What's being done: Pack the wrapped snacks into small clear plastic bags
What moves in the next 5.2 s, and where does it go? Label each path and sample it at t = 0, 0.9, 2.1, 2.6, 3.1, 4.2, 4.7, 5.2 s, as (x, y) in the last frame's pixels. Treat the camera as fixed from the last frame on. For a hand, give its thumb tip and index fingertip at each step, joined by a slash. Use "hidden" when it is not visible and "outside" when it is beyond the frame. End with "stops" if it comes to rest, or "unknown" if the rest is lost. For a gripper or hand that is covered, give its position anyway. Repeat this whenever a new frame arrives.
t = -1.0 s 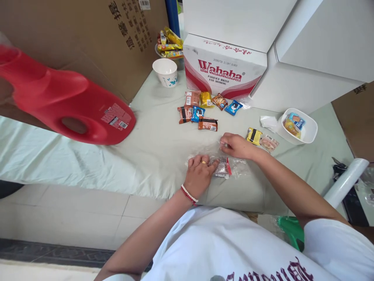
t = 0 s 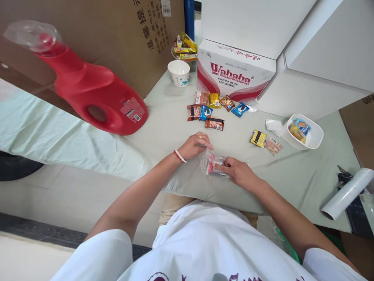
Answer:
red snack bundle in clear plastic: (216, 165) (216, 165) (222, 162) (299, 142) (305, 132) (309, 133) stops
clear plastic wrap sheet: (252, 105) (252, 105) (252, 105) (252, 105) (252, 105) (257, 104) (220, 161) (215, 162)
left hand: (208, 148)/(212, 150) (207, 164)/(202, 166) (217, 164)/(213, 152) (209, 167)/(203, 160) (193, 173)/(188, 167) (190, 175)/(193, 173) (222, 167)/(219, 171) (218, 168)/(215, 174)
right hand: (229, 170)/(216, 168) (227, 172)/(213, 169) (222, 166)/(220, 156) (297, 145)/(300, 135) (308, 126)/(307, 128) (256, 106)/(258, 110) (221, 163)/(220, 171) (219, 165)/(219, 168)

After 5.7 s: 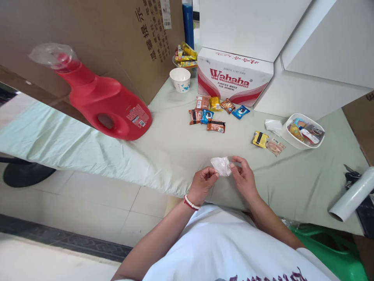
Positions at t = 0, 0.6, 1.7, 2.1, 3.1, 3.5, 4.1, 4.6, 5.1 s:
clear plastic wrap sheet: (221, 165) (220, 171) (228, 161) (231, 158) (233, 163) (229, 163) (224, 167) (224, 158) (227, 163)
left hand: (221, 173)/(217, 177) (205, 171)/(203, 174) (231, 163)/(223, 159) (221, 159)/(215, 157) (215, 168)/(215, 154) (215, 161)/(211, 170) (207, 161)/(209, 159) (230, 168)/(228, 166) (223, 157)/(221, 162)
right hand: (231, 165)/(232, 160) (234, 167)/(236, 171) (234, 170)/(236, 174) (240, 174)/(239, 177) (243, 153)/(247, 157) (252, 151)/(246, 153) (234, 158)/(233, 161) (234, 162)/(234, 158) (234, 162)/(235, 159)

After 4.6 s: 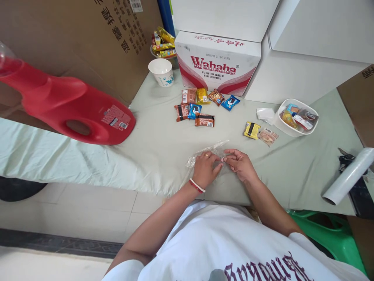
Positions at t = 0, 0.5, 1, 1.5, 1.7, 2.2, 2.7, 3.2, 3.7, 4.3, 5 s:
clear plastic wrap sheet: (213, 155) (216, 159) (209, 154) (208, 156) (210, 150) (210, 144) (211, 158) (212, 152) (214, 148) (220, 159) (221, 163)
left hand: (221, 164)/(219, 162) (213, 154)/(211, 158) (187, 145)/(184, 149) (203, 143)/(202, 152) (206, 139)/(200, 149) (193, 139)/(193, 152) (170, 138)/(179, 145) (179, 143)/(171, 140) (196, 167)/(197, 170) (196, 158)/(192, 166) (198, 171)/(193, 150)
right hand: (223, 158)/(224, 152) (224, 158)/(225, 154) (233, 159)/(231, 160) (217, 146)/(214, 148) (219, 145)/(215, 146) (236, 153)/(226, 142) (242, 137)/(239, 143) (243, 137)/(245, 135) (235, 165)/(232, 168) (251, 162)/(243, 161) (228, 135)/(225, 132)

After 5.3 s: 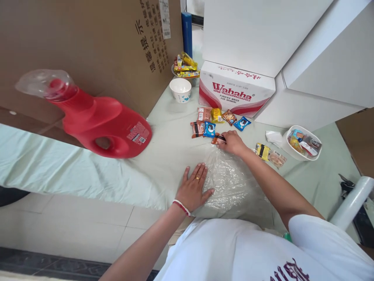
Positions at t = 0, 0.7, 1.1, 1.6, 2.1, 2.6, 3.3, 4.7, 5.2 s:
clear plastic wrap sheet: (230, 183) (230, 183) (230, 183) (230, 183) (230, 183) (231, 183) (232, 172) (224, 172) (243, 177)
brown snack bar with black stripe: (219, 140) (216, 129) (228, 176) (229, 175) (238, 179) (238, 179) (238, 179) (229, 173) (238, 175)
blue snack packet: (209, 130) (215, 135) (226, 178) (228, 178) (241, 184) (241, 184) (241, 184) (230, 175) (240, 178)
left hand: (213, 189)/(207, 168) (213, 189)/(208, 168) (213, 192)/(207, 169) (212, 191)/(207, 169) (209, 200)/(220, 190) (204, 201)/(213, 183) (212, 167)/(208, 179) (211, 162)/(211, 163) (235, 170)/(240, 172)
right hand: (217, 143)/(220, 136) (215, 135)/(216, 128) (235, 183)/(226, 169) (233, 182)/(229, 170) (247, 193)/(243, 178) (263, 204)/(258, 205) (256, 170)/(257, 178) (229, 184)/(223, 176) (230, 193)/(226, 188)

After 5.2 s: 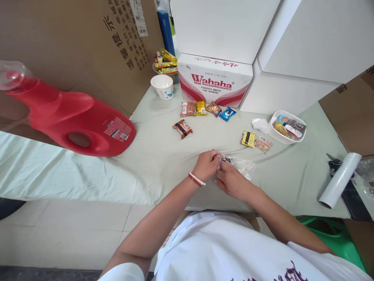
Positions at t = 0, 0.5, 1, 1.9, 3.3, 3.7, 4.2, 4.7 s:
clear plastic wrap sheet: (228, 164) (233, 164) (237, 164) (308, 117) (286, 117) stops
brown snack bar with black stripe: (222, 162) (227, 157) (235, 161) (307, 118) hidden hidden hidden hidden
blue snack packet: (222, 163) (230, 161) (237, 159) (308, 116) (286, 117) stops
clear plastic wrap sheet: (260, 124) (260, 124) (260, 124) (260, 124) (223, 161) (217, 173) (219, 173) (213, 168)
left hand: (219, 157)/(224, 159) (226, 163)/(232, 163) (230, 163)/(229, 154) (182, 188)/(186, 184) (221, 180)/(215, 172) (202, 169)/(201, 172) (215, 174)/(210, 176) (223, 178)/(221, 181)
right hand: (216, 180)/(213, 176) (243, 165)/(241, 160) (239, 166)/(234, 165) (315, 111)/(317, 109) (229, 162)/(230, 166) (228, 167)/(231, 170) (228, 171)/(233, 173) (223, 178)/(223, 177)

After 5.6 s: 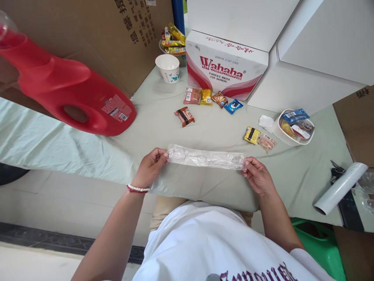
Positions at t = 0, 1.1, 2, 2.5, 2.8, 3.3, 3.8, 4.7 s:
clear plastic wrap sheet: (206, 158) (230, 161) (210, 151) (215, 162) (214, 161) (227, 171) (223, 168) (222, 165)
left hand: (170, 153)/(167, 158) (224, 154)/(219, 156) (190, 139)/(189, 147) (199, 136)/(193, 136) (218, 165)/(212, 165) (226, 160)/(219, 165) (205, 146)/(200, 153) (199, 150)/(191, 145)
right hand: (245, 162)/(245, 164) (248, 160)/(244, 165) (228, 164)/(224, 163) (221, 159)/(222, 163) (223, 158)/(224, 161) (229, 163)/(228, 165) (242, 159)/(242, 162) (248, 155)/(250, 158)

